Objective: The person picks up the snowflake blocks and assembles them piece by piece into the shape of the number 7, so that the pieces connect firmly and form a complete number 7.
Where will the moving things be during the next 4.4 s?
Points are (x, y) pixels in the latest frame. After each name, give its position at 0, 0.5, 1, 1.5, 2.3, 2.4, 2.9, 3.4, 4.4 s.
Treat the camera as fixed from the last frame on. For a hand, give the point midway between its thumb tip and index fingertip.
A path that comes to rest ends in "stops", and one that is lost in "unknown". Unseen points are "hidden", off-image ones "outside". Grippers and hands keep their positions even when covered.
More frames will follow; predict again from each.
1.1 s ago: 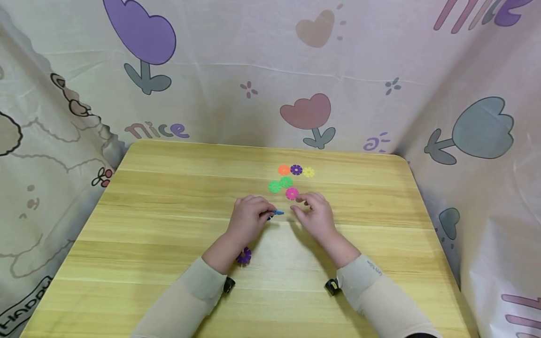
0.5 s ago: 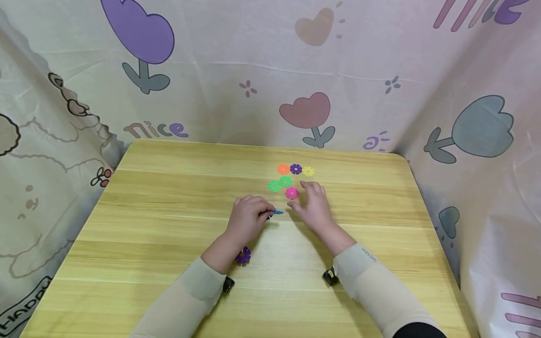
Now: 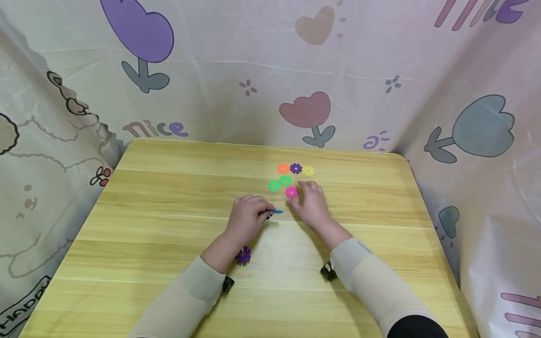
pink snowflake block: (291, 192) (291, 192) (291, 192) (291, 192) (294, 193) (295, 193) (298, 197) (300, 198) (300, 204)
right hand: (288, 192) (286, 191) (286, 192) (286, 193) (289, 193) (289, 194) (295, 196) (299, 201) (299, 207)

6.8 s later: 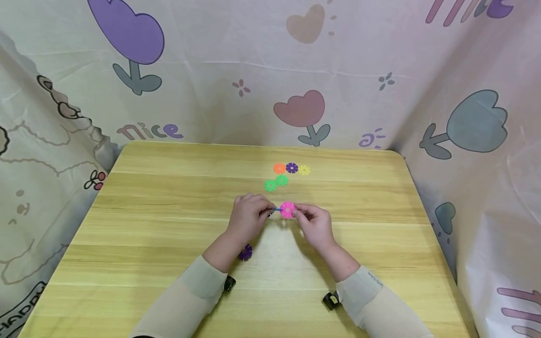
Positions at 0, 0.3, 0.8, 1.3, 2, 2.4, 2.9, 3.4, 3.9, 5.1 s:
right hand: (288, 211) (289, 210) (287, 210) (288, 210) (287, 212) (294, 206) (298, 198) (305, 180) (305, 175) (302, 171)

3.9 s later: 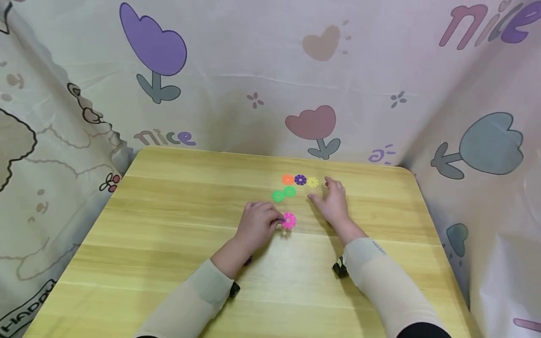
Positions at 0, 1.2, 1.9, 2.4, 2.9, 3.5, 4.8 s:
yellow snowflake block: (313, 182) (314, 182) (316, 181) (319, 182) (317, 187) (312, 192) (306, 214)
right hand: (314, 186) (310, 182) (313, 181) (318, 183) (317, 186) (310, 192) (305, 217)

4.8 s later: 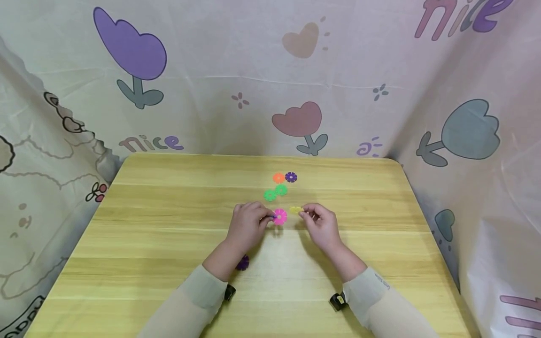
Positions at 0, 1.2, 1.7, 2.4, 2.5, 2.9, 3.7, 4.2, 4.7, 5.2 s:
multicolored snowflake block assembly: (271, 218) (272, 218) (274, 219) (238, 217) (237, 220) (235, 224) (232, 223) stops
yellow snowflake block: (296, 210) (293, 216) (291, 219) (290, 217) (288, 218) (287, 221) (281, 219) stops
left hand: (268, 220) (270, 220) (271, 221) (277, 218) (278, 220) (279, 221) (275, 220) stops
right hand: (296, 214) (292, 220) (290, 222) (289, 222) (287, 223) (286, 224) (288, 214) (291, 195) (292, 186) (293, 183)

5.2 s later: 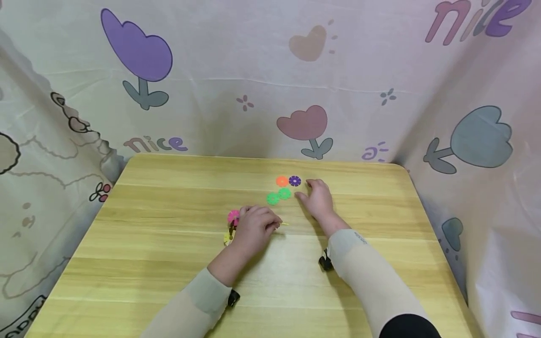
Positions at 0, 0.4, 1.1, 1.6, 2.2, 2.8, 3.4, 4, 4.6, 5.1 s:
purple snowflake block: (294, 181) (294, 181) (294, 181) (294, 180) (295, 180) (299, 181) (304, 184) (302, 191) (303, 202) (301, 209)
right hand: (297, 187) (295, 184) (291, 183) (291, 177) (290, 179) (294, 180) (301, 180) (299, 192) (300, 200) (298, 207)

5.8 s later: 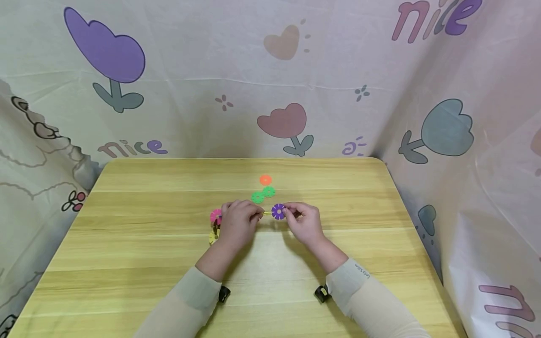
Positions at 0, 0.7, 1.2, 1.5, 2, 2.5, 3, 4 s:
right hand: (278, 212) (275, 211) (273, 214) (274, 214) (274, 212) (270, 194) (258, 192) (250, 195)

